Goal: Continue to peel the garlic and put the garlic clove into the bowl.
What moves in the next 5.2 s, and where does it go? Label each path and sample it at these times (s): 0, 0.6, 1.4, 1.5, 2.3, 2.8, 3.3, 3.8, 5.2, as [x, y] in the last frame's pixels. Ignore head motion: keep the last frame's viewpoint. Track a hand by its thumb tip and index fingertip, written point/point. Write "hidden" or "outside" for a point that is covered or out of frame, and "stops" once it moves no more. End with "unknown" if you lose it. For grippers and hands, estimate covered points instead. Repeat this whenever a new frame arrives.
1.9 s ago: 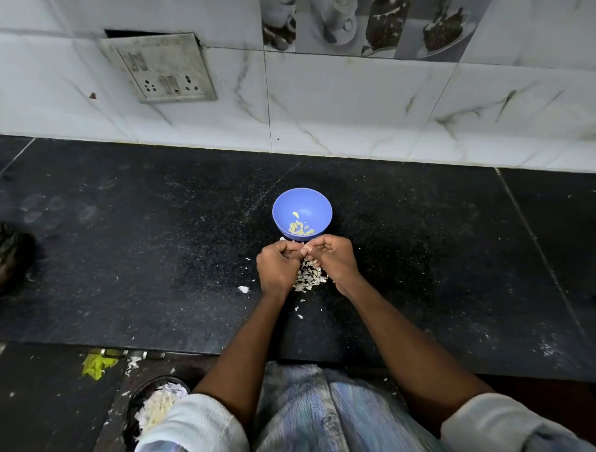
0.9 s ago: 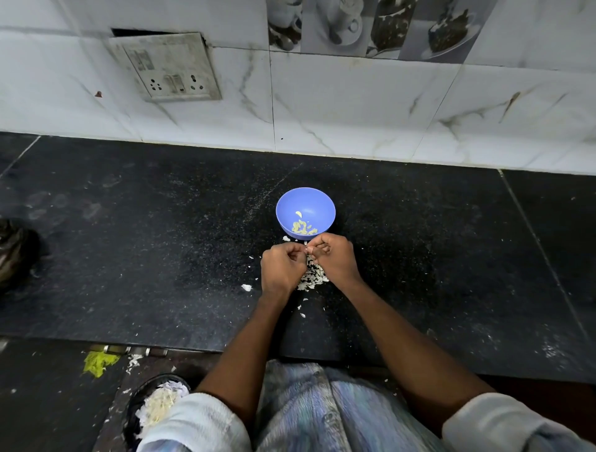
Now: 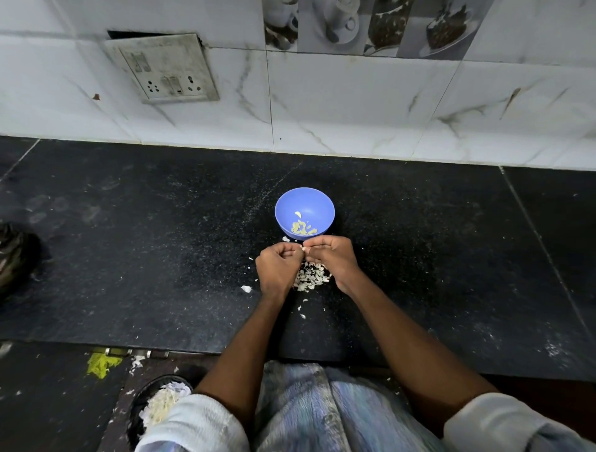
garlic clove: [304, 249] [306, 247] [311, 234] [310, 225] hidden hidden hidden hidden hidden
garlic clove: hidden hidden hidden hidden hidden hidden [272, 264] [291, 257] [304, 245]
left hand: [300, 251]/[300, 252] [298, 252]/[295, 251] [291, 261]/[301, 256] [296, 258]/[298, 258] [254, 265]/[267, 257] [267, 275]/[267, 271] [266, 268]/[273, 261] [289, 266]/[292, 253] [300, 245]/[302, 250]
right hand: [306, 252]/[306, 248] [311, 249]/[309, 247] [314, 238]/[315, 238] [311, 226]/[315, 233] [281, 270]/[276, 265] [289, 265]/[276, 261] [290, 266]/[283, 263] [295, 263]/[292, 260] [307, 246]/[305, 246]

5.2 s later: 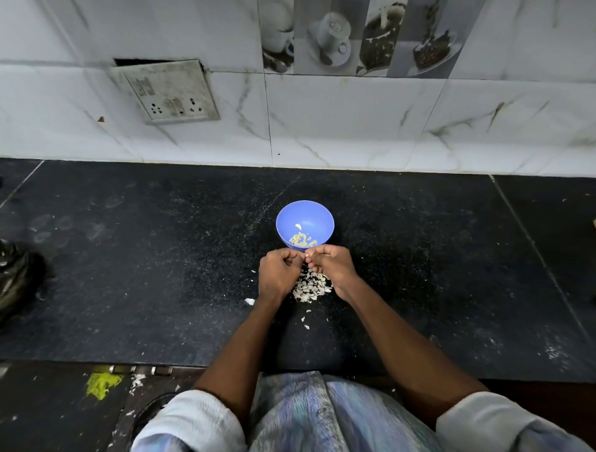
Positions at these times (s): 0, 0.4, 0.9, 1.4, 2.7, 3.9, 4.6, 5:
garlic clove: [305, 256] [306, 260] [308, 265] [310, 265] [313, 268] [314, 265] [314, 264] [314, 259]
left hand: [302, 257]/[304, 261] [303, 261]/[304, 261] [306, 267]/[296, 282] [310, 264]/[311, 268] [308, 272]/[306, 274] [309, 268]/[312, 266] [309, 275]/[312, 269] [309, 260]/[312, 262]
right hand: [309, 257]/[306, 257] [310, 262]/[309, 261] [312, 267]/[310, 265] [314, 268]/[309, 266] [320, 270]/[316, 274] [317, 268]/[315, 271] [321, 263]/[318, 266] [322, 264]/[315, 266]

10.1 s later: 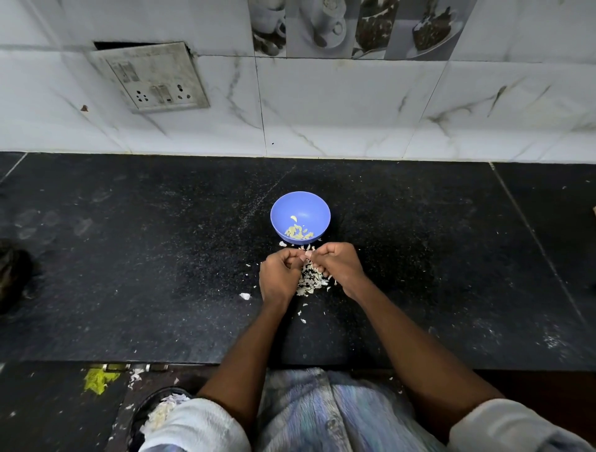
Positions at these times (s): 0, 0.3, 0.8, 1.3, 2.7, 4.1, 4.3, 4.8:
garlic clove: [308, 254] [308, 258] [305, 227] hidden hidden hidden hidden hidden
pile of garlic skins: [312, 279] [312, 279] [312, 279] [312, 279] [312, 279] [312, 279] [306, 262] [299, 269]
left hand: [304, 257]/[304, 257] [303, 260]/[303, 260] [301, 264]/[308, 260] [260, 270]/[272, 250] [275, 265]/[276, 263] [290, 276]/[272, 257] [304, 268]/[300, 250] [293, 266]/[294, 251]
right hand: [309, 258]/[313, 261] [311, 259]/[311, 259] [308, 235]/[301, 222] [299, 266]/[292, 262] [305, 264]/[296, 262] [328, 254]/[331, 241] [310, 268]/[312, 246] [305, 264]/[301, 252]

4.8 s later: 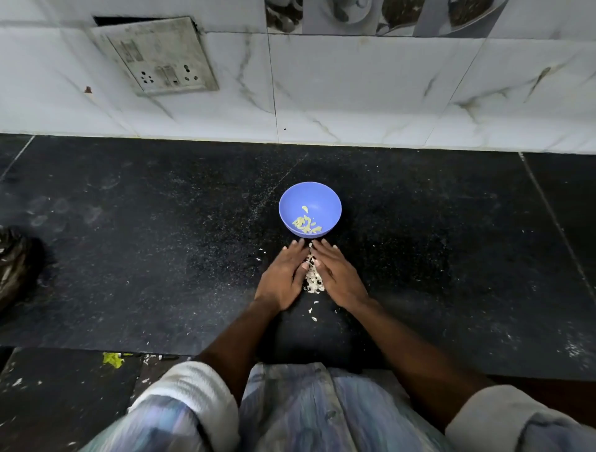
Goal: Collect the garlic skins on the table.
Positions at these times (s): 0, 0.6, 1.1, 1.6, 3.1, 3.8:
pile of garlic skins: [313, 273] [317, 277] [313, 283] [315, 282] [292, 282] [266, 342]
left hand: [305, 263]/[306, 246] [305, 267]/[307, 252] [304, 267]/[308, 252] [301, 262]/[298, 242] [284, 270]/[280, 253] [245, 302]/[248, 285]
right hand: [317, 261]/[313, 247] [329, 263]/[329, 247] [323, 264]/[320, 249] [328, 258]/[322, 249] [289, 272]/[298, 239] [269, 321]/[265, 285]

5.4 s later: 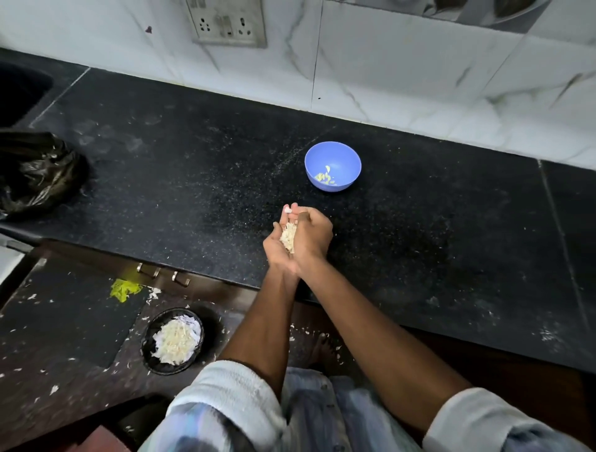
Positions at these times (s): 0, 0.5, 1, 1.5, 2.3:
pile of garlic skins: [289, 237] [292, 235] [280, 240] [266, 240] [262, 255]
right hand: [302, 218]/[291, 214] [303, 216]/[294, 201] [322, 218]/[317, 213] [306, 217]/[312, 199] [295, 252]/[293, 235]

